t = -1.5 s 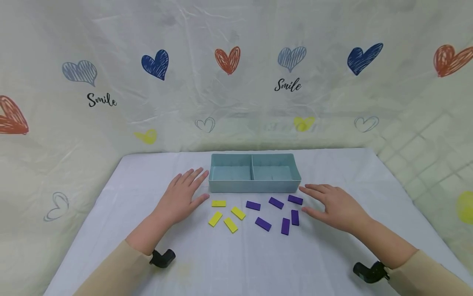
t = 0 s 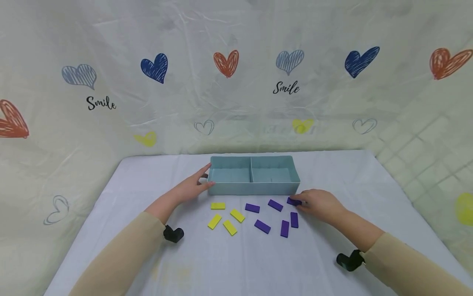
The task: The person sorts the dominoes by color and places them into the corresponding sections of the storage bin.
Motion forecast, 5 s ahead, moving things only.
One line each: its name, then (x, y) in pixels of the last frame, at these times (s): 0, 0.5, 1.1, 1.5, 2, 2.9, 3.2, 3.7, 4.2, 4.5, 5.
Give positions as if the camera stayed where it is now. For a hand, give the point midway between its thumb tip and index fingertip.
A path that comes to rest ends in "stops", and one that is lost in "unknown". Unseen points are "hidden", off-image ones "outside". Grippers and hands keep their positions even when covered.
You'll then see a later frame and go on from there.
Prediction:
purple domino: (295, 201) (296, 202) (303, 196) (299, 185) (279, 175) (246, 169) (237, 167) (226, 174) (226, 178) (226, 178) (222, 177)
right hand: (302, 206) (303, 206) (311, 200) (307, 189) (286, 178) (252, 171) (242, 169) (231, 175) (233, 178) (232, 178) (229, 177)

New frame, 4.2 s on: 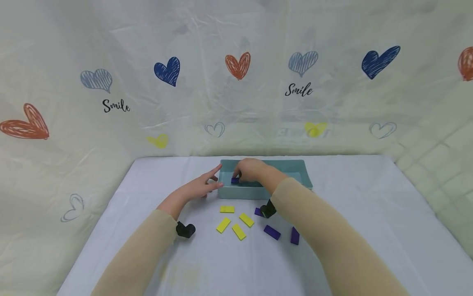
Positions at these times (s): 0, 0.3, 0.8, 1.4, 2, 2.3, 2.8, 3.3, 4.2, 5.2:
purple domino: (305, 229) (305, 229) (305, 229) (305, 229) (305, 229) (305, 229) (305, 229) (305, 229) (307, 228) (313, 216)
right hand: (242, 180) (242, 181) (239, 180) (239, 177) (255, 174) (269, 183) (303, 209) (310, 222) (314, 232) (318, 220)

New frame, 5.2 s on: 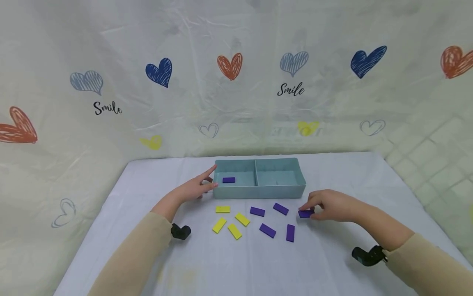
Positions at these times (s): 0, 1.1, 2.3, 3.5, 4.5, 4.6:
purple domino: (306, 213) (273, 179) (243, 175) (242, 180) stops
right hand: (311, 217) (278, 181) (247, 178) (248, 180) (250, 177) (251, 178)

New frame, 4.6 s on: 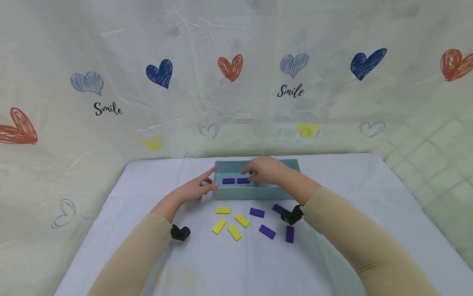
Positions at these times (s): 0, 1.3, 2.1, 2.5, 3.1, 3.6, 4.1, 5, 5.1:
purple domino: (290, 234) (290, 234) (290, 234) (290, 234) (289, 214) (276, 192) (256, 176) (227, 176) (226, 177)
right hand: (251, 179) (295, 226) (295, 237) (296, 237) (295, 219) (283, 196) (262, 180) (233, 177) (231, 178)

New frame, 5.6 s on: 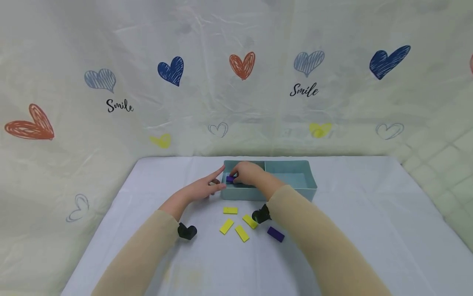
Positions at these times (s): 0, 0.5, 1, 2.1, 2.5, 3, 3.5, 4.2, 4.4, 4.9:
purple domino: (289, 212) (289, 212) (289, 212) (289, 212) (289, 212) (289, 212) (290, 211) (291, 209) (291, 207) (282, 194)
right hand: (238, 180) (236, 180) (236, 178) (270, 190) (288, 208) (296, 214) (295, 216) (298, 213) (298, 210) (288, 198)

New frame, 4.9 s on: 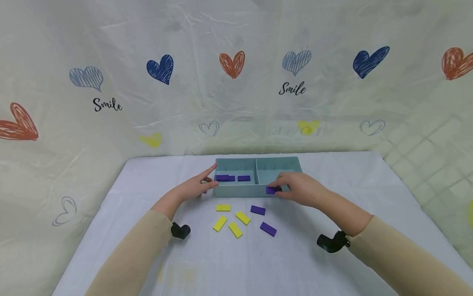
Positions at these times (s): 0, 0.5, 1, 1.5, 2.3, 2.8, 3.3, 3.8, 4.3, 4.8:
purple domino: (273, 190) (254, 175) (239, 172) (236, 175) stops
right hand: (279, 193) (259, 178) (244, 175) (241, 177) (240, 177) (240, 174) (249, 179) (266, 198) (270, 210) (264, 214)

